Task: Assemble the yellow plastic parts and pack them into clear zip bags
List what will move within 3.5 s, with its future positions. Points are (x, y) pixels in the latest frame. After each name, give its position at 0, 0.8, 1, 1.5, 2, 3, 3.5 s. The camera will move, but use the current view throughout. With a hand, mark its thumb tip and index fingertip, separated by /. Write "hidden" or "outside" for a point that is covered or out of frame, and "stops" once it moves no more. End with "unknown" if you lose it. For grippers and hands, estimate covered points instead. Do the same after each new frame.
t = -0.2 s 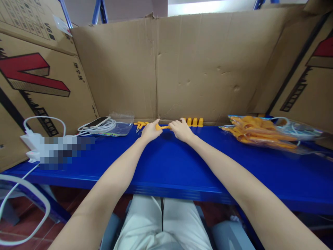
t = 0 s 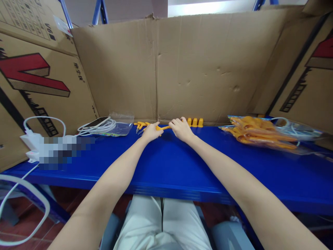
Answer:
yellow T-handle corkscrew: (160, 128) (160, 129) (160, 129) (160, 129) (160, 129) (160, 130) (147, 119)
yellow plastic corkscrew sleeve: (172, 126) (171, 127) (172, 128) (172, 127) (172, 128) (172, 130) (185, 121)
left hand: (162, 132)/(159, 122) (162, 132)/(159, 123) (161, 132)/(159, 122) (161, 132)/(159, 121) (161, 132)/(159, 122) (157, 131)/(159, 127) (149, 126)/(151, 122)
right hand: (172, 126)/(170, 126) (172, 127)/(170, 127) (170, 129)/(169, 126) (171, 129)/(171, 127) (171, 129)/(171, 128) (172, 132)/(171, 130) (183, 123)/(184, 121)

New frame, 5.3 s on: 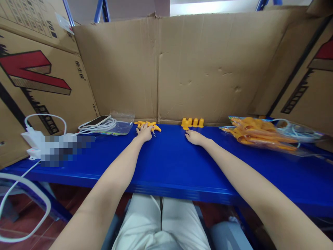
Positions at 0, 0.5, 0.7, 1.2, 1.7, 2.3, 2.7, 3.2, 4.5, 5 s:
yellow T-handle corkscrew: (150, 126) (150, 126) (150, 124) (149, 116) (162, 132) (162, 134) (162, 134) (164, 133) stops
yellow plastic corkscrew sleeve: (186, 125) (186, 125) (186, 125) (186, 125) (187, 125) (186, 134) (185, 133) (183, 133) (177, 132) (178, 131)
left hand: (150, 133)/(155, 128) (149, 131)/(151, 128) (149, 127)/(152, 125) (150, 118)/(151, 117) (163, 134)/(162, 132) (162, 137)/(161, 134) (162, 136)/(161, 134) (164, 137)/(163, 134) (167, 135)/(164, 133) (167, 135)/(163, 132)

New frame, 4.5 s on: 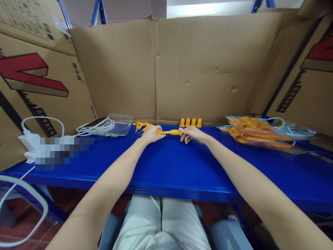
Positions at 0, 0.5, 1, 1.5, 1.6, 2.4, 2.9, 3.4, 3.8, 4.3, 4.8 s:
yellow T-handle corkscrew: (162, 132) (162, 132) (162, 132) (163, 132) (163, 131) (163, 131) (163, 131) (163, 130) (164, 128) (177, 119) (172, 124)
yellow plastic corkscrew sleeve: (176, 132) (176, 132) (176, 132) (177, 132) (177, 132) (176, 130) (176, 130) (176, 130) (179, 127) (186, 121) (176, 128)
left hand: (165, 136)/(162, 133) (166, 135)/(162, 133) (166, 135)/(162, 133) (167, 136)/(163, 132) (167, 136)/(163, 132) (167, 135)/(162, 132) (167, 135)/(162, 130) (167, 134)/(162, 130) (167, 133)/(166, 122) (152, 133)/(150, 128) (150, 131)/(150, 130)
right hand: (178, 128)/(180, 136) (179, 126)/(181, 136) (178, 135)/(180, 132) (179, 127)/(181, 136) (179, 126)/(181, 136) (178, 128)/(179, 132) (178, 124)/(179, 132) (178, 124)/(179, 131) (182, 123)/(180, 126) (181, 124)/(184, 120) (175, 131)/(176, 128)

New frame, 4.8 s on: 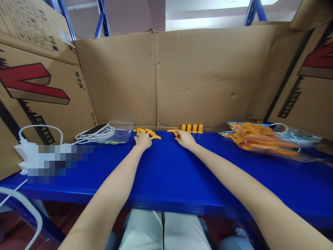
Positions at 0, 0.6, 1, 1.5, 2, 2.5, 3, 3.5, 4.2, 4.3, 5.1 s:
yellow T-handle corkscrew: (156, 137) (156, 138) (156, 138) (156, 138) (156, 138) (156, 138) (156, 139) (162, 143) (161, 142) (161, 142) (164, 141)
yellow plastic corkscrew sleeve: (189, 128) (189, 129) (189, 129) (189, 129) (193, 128) (194, 131) (197, 135) (199, 136) (190, 135) (189, 136) (181, 140)
left hand: (150, 138)/(151, 137) (156, 141)/(153, 138) (155, 139)/(157, 138) (155, 141)/(160, 138) (155, 141)/(160, 138) (156, 141)/(160, 138) (157, 143)/(161, 139) (158, 144)/(161, 140) (158, 145)/(160, 142) (158, 145)/(159, 142) (163, 144)/(164, 142)
right hand: (176, 138)/(177, 134) (179, 128)/(181, 127) (184, 129)/(185, 126) (186, 130)/(187, 127) (192, 129)/(190, 127) (189, 134)/(193, 134) (193, 139)/(196, 139) (195, 141)/(197, 139) (193, 137)/(190, 133) (192, 138)/(188, 134) (183, 143)/(179, 137)

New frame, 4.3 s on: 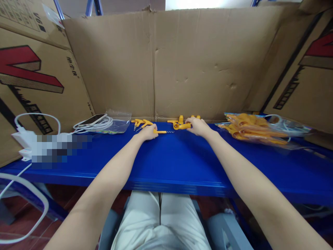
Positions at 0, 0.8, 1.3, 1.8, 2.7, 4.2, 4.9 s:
yellow plastic corkscrew sleeve: (185, 126) (177, 130) stops
left hand: (156, 135)/(157, 132) (160, 134)/(161, 132) (160, 134)/(161, 131) (160, 133)/(161, 130) (160, 133)/(161, 130) (164, 133)/(161, 129) (164, 132)/(161, 129)
right hand: (188, 128)/(185, 124) (180, 133)/(176, 128) (176, 132)/(178, 127) (178, 126)/(180, 133) (177, 132)/(178, 128) (178, 129)/(177, 131) (177, 124)/(177, 133)

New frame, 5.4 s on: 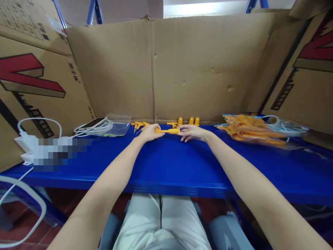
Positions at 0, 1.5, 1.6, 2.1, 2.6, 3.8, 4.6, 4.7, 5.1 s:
yellow T-handle corkscrew: (160, 131) (161, 131) (160, 131) (160, 130) (173, 115) (170, 123) stops
yellow plastic corkscrew sleeve: (174, 131) (174, 131) (174, 131) (174, 129) (181, 119) (173, 128) stops
right hand: (177, 134)/(176, 129) (177, 127)/(177, 134) (177, 126)/(178, 133) (177, 127)/(175, 127) (177, 118)/(178, 115) (170, 129)/(171, 129) (182, 120)/(181, 119) stops

